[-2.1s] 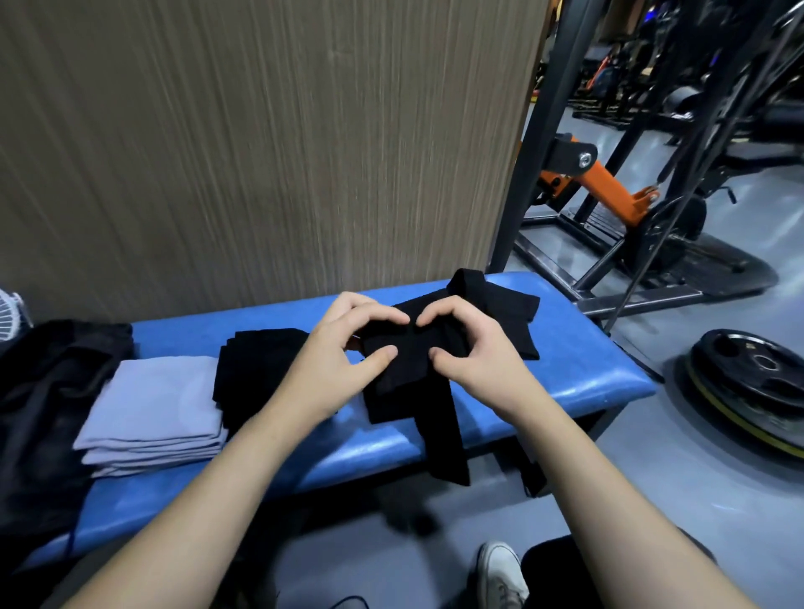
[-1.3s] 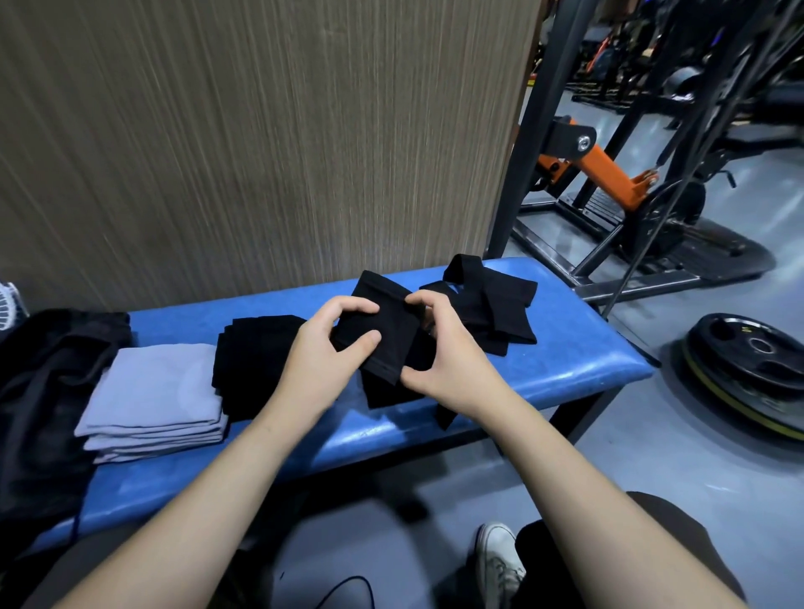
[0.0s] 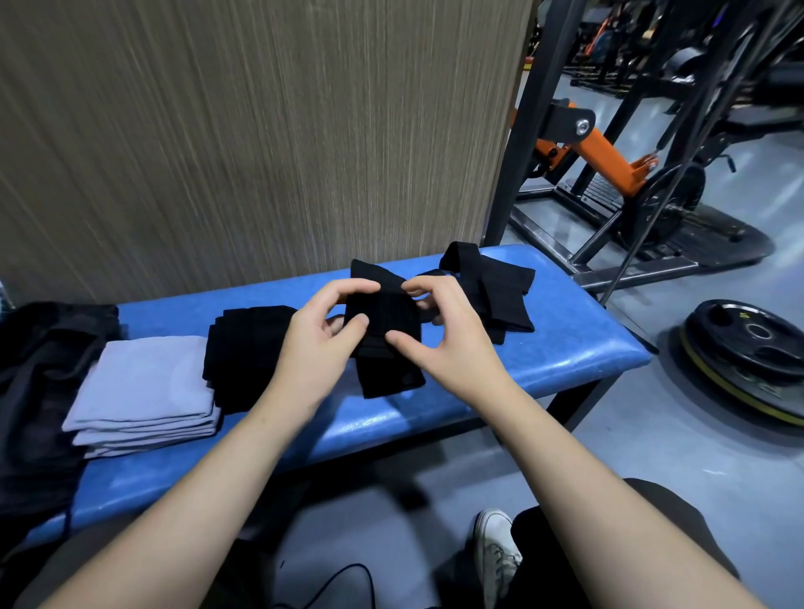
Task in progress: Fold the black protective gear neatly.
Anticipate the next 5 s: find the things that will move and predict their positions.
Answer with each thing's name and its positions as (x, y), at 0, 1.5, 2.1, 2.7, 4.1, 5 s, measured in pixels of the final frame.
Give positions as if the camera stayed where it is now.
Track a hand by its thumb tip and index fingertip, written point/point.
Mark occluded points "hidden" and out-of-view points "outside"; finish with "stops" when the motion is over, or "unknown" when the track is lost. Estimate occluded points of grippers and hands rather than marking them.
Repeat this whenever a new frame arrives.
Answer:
black wrist wrap with strap: (383, 314) (395, 324) (387, 336) (386, 350) (367, 353) (367, 353)
left hand: (362, 321)/(378, 290) (370, 331)/(380, 307) (367, 344)/(376, 321) (371, 360)/(368, 335) (451, 326)/(458, 317) (503, 315)/(506, 298)
right hand: (392, 335)/(403, 291) (414, 330)/(418, 288) (415, 348)/(403, 324) (405, 359)/(393, 342) (485, 334)/(485, 322) (511, 323)/(517, 297)

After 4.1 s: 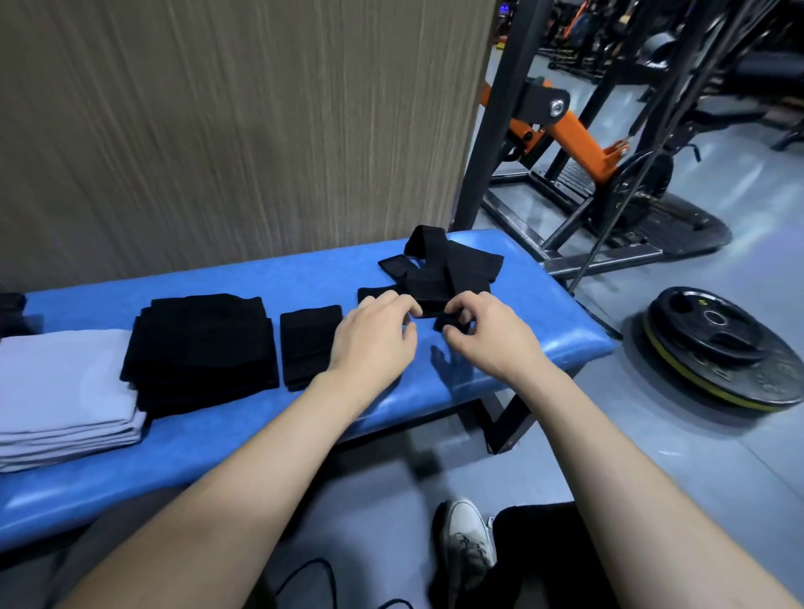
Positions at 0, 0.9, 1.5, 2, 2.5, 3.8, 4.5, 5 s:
black wrist wrap with strap: (471, 272) (483, 275) (474, 279) (405, 321) (350, 280) (338, 306) (324, 290) (346, 298)
left hand: (410, 317)/(419, 308) (467, 304)/(471, 286) (438, 293)/(447, 278) (381, 294)/(384, 271) (331, 277)/(330, 259) (325, 276)/(348, 295) (298, 280)/(296, 262) (338, 293)/(349, 287)
right hand: (447, 326)/(448, 312) (476, 313)/(483, 285) (478, 286)/(495, 249) (423, 316)/(417, 315) (399, 270)/(391, 283) (359, 327)/(353, 287) (367, 329)/(368, 272) (357, 314)/(369, 252)

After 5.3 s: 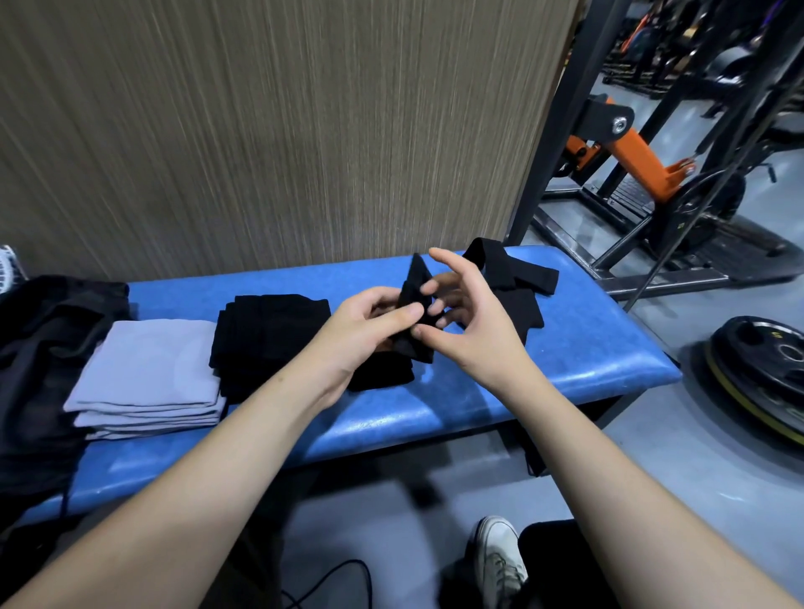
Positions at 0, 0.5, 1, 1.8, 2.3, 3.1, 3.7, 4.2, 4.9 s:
black wrist wrap with strap: (415, 309) (404, 301) (386, 305) (375, 330) (377, 339) (377, 354) stops
black wrist wrap with strap: (519, 309) (519, 309) (519, 309) (519, 309) (519, 309) (519, 309) (510, 316) (502, 316) (475, 263)
left hand: (413, 309)/(420, 301) (390, 300)/(377, 268) (359, 306)/(367, 289) (361, 329)/(363, 311) (378, 338)/(374, 323) (402, 317)/(404, 319) (494, 330)/(486, 296) (481, 324)/(474, 298) (443, 274)/(452, 268)
right hand: (415, 332)/(428, 260) (421, 313)/(425, 281) (413, 306)/(420, 286) (400, 326)/(400, 311) (395, 337)/(404, 321) (442, 336)/(445, 333) (498, 359)/(525, 298) (486, 349)/(510, 296) (469, 337)/(509, 253)

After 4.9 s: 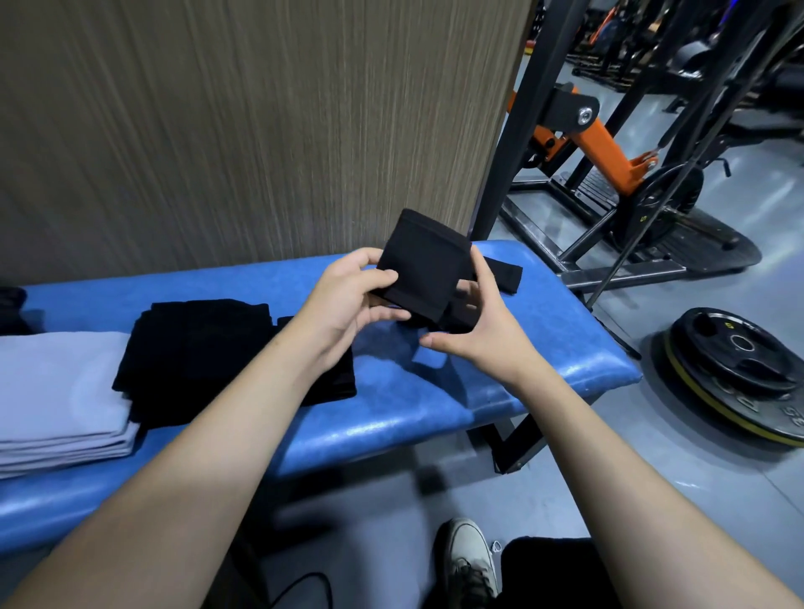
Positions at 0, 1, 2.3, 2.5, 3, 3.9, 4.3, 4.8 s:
black wrist wrap with strap: (422, 266) (325, 283) (292, 306) (293, 308) (312, 313) (316, 317) (314, 313) (307, 338)
left hand: (392, 276)/(401, 269) (320, 299)/(331, 278) (274, 298)/(285, 264) (275, 295)/(288, 263) (320, 310)/(309, 289) (300, 312)/(311, 287) (295, 311)/(288, 273) (299, 328)/(291, 303)
right hand: (422, 344)/(466, 251) (333, 315)/(353, 264) (330, 355)/(339, 278) (332, 355)/(345, 260) (335, 344)/(345, 253) (323, 327)/(340, 280) (342, 310)/(362, 277) (326, 330)/(343, 308)

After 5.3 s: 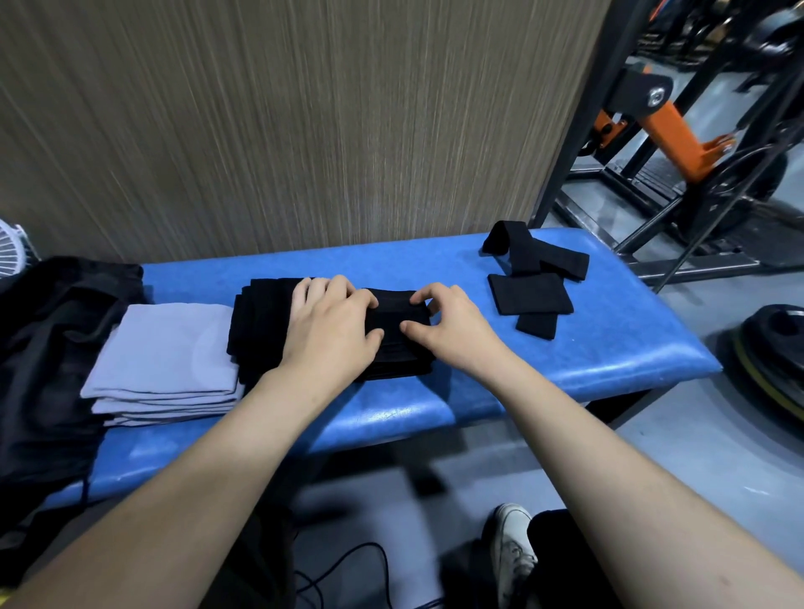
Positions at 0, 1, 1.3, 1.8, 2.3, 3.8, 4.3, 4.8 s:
black wrist wrap with strap: (530, 294) (530, 294) (530, 294) (530, 294) (535, 306) (403, 260) (406, 283) (434, 271)
left hand: (383, 321)/(373, 293) (425, 290)/(428, 276) (504, 292)/(503, 266) (529, 311)/(506, 280) (508, 321)/(520, 289) (405, 251)/(409, 247) (409, 265)/(393, 241) (423, 267)/(441, 240)
right hand: (402, 324)/(413, 302) (470, 311)/(473, 293) (543, 313)/(552, 290) (541, 313)/(556, 283) (569, 324)/(549, 291) (462, 278)/(459, 282) (452, 285)/(449, 293) (457, 276)/(451, 281)

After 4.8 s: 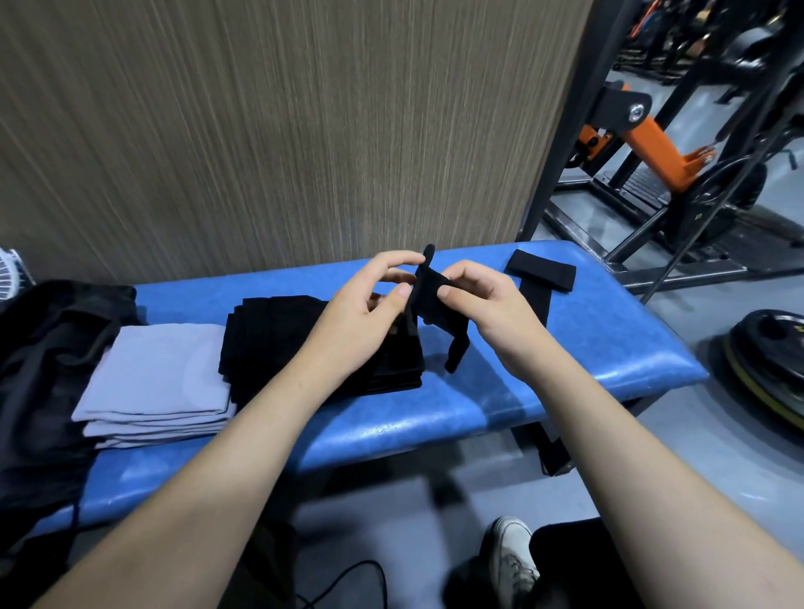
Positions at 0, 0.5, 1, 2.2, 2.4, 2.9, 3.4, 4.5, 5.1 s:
black wrist wrap with strap: (421, 289) (411, 306) (402, 282) (414, 291) (397, 299) (384, 331) (387, 333) (368, 327) (368, 327)
left hand: (409, 286)/(426, 259) (396, 295)/(414, 270) (381, 279)/(391, 252) (396, 288)/(403, 266) (380, 296)/(385, 283) (369, 328)/(366, 311) (371, 322)/(373, 315) (540, 271)/(535, 245) (529, 273)/(535, 259)
right hand: (443, 292)/(438, 297) (430, 306)/(432, 290) (439, 295)/(440, 282) (434, 292)/(431, 274) (415, 303)/(414, 286) (396, 345)/(393, 317) (401, 343)/(395, 318) (552, 280)/(562, 256) (544, 286)/(550, 264)

